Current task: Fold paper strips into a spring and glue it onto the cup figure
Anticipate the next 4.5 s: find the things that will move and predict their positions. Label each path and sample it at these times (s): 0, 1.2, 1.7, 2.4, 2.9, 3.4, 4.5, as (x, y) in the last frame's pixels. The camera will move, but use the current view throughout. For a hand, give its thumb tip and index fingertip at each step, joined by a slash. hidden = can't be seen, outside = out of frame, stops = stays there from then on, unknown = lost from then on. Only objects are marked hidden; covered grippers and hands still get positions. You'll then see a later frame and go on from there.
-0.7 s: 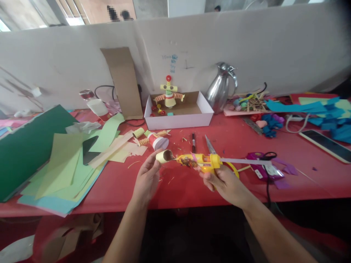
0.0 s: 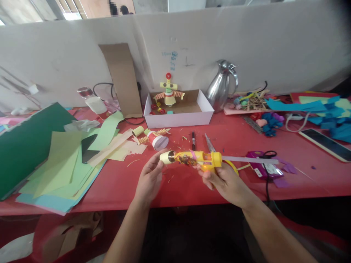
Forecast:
yellow hot glue gun: (203, 159) (201, 156) (203, 160) (204, 164) (204, 158) (203, 153) (240, 144)
small yellow paper tube: (167, 157) (168, 157) (167, 157) (168, 155) (166, 156) (157, 155) (186, 151)
left hand: (163, 161)/(163, 149) (163, 161)/(163, 150) (163, 161)/(163, 149) (162, 160)/(162, 148) (160, 161)/(160, 150) (152, 159)/(152, 152) (183, 157)/(179, 153)
right hand: (202, 170)/(209, 184) (198, 165)/(208, 183) (198, 170)/(210, 185) (201, 176)/(213, 188) (200, 166)/(213, 181) (198, 161)/(210, 178) (241, 146)/(230, 156)

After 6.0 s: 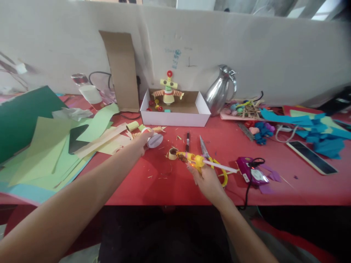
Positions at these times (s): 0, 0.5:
left hand: (155, 130)/(150, 131) (148, 129)/(154, 137)

